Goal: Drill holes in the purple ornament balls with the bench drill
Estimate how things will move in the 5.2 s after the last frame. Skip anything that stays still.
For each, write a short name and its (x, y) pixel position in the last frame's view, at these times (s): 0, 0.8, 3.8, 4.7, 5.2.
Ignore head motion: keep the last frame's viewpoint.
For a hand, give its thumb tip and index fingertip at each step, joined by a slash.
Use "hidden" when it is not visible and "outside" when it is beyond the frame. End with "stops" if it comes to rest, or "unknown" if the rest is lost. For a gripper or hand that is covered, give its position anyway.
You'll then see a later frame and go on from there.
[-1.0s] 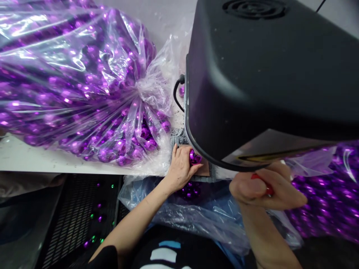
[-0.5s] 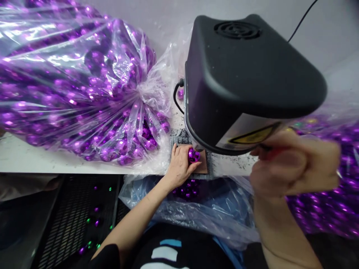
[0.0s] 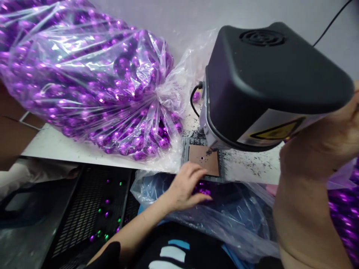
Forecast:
red-handled drill feed lever: (314, 140) (350, 104) (269, 178) hidden hidden
purple ornament ball: hidden (168, 142) (205, 156) hidden hidden
left hand: (206, 190)/(205, 168) (176, 149)/(171, 133) (211, 161)/(207, 154) (202, 183)/(203, 166) (172, 146)/(168, 131)
right hand: (351, 86)/(296, 105) (358, 75)/(299, 101) (246, 167)/(242, 162) (340, 76)/(304, 101) (335, 73)/(297, 97)

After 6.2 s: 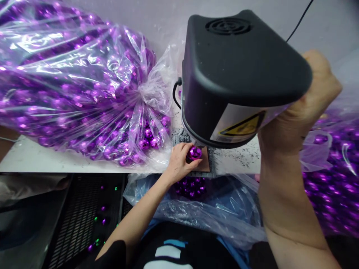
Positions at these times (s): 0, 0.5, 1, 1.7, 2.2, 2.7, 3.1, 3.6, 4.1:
red-handled drill feed lever: hidden (321, 126) (262, 166) (253, 168) (279, 126) hidden hidden hidden hidden
purple ornament ball: hidden hidden hidden hidden hidden hidden (154, 142) (176, 162) (193, 156)
left hand: (200, 159)/(196, 145) (200, 159)/(196, 149) (199, 159)/(198, 151) (200, 159)/(197, 148) (201, 161)/(195, 148) (168, 162)/(169, 153) (159, 142)/(156, 137) (182, 166)/(177, 152) (198, 159)/(194, 146)
right hand: (287, 59)/(275, 87) (302, 115)/(272, 115) (253, 163)/(247, 158) (249, 166)/(240, 160) (321, 98)/(273, 105) (314, 75)/(273, 92) (305, 63)/(276, 90) (308, 71)/(285, 92) (303, 70)/(270, 87)

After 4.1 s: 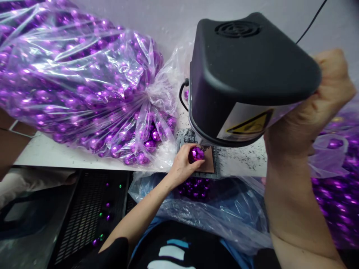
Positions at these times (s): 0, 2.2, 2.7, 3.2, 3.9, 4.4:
purple ornament ball: (197, 155) (200, 155) (201, 172) hidden hidden hidden
purple ornament ball: hidden hidden hidden hidden (178, 157) (195, 155)
left hand: (202, 159)/(198, 146) (205, 159)/(203, 149) (206, 177)/(205, 160) (159, 138)/(164, 135) (179, 154)/(181, 146) (200, 159)/(197, 147)

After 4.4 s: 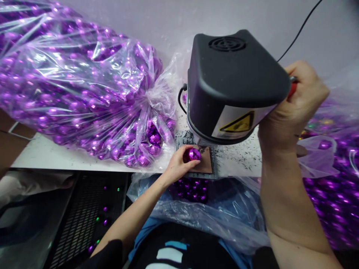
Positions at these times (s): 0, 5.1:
left hand: (199, 160)/(195, 148) (148, 142)/(144, 126)
right hand: (269, 68)/(269, 91) (271, 75)/(264, 91)

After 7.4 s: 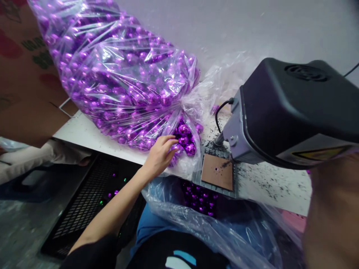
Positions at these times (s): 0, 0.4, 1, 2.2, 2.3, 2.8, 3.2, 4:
purple ornament ball: hidden (185, 130) (201, 162) (210, 163) (211, 164) (217, 166) (220, 167) (221, 166)
left hand: (175, 147)/(178, 140) (189, 135)/(185, 124) (199, 159)/(204, 150) (215, 168)/(211, 155) (217, 171)/(212, 156) (224, 174)/(221, 158) (225, 174)/(222, 161) (226, 175)/(224, 160)

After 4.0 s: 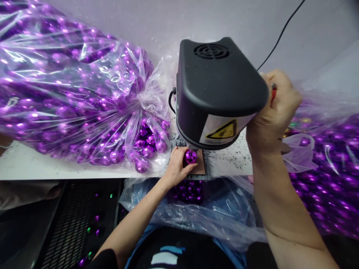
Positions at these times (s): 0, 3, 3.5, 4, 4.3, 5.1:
purple ornament ball: (191, 156) (181, 192) (184, 192) hidden hidden hidden
purple ornament ball: hidden hidden hidden hidden (157, 143) (178, 168)
left hand: (197, 163)/(192, 150) (175, 184)/(186, 185) (181, 189)/(183, 180) (157, 149)/(159, 145) (160, 148)/(157, 138) (183, 174)/(178, 161)

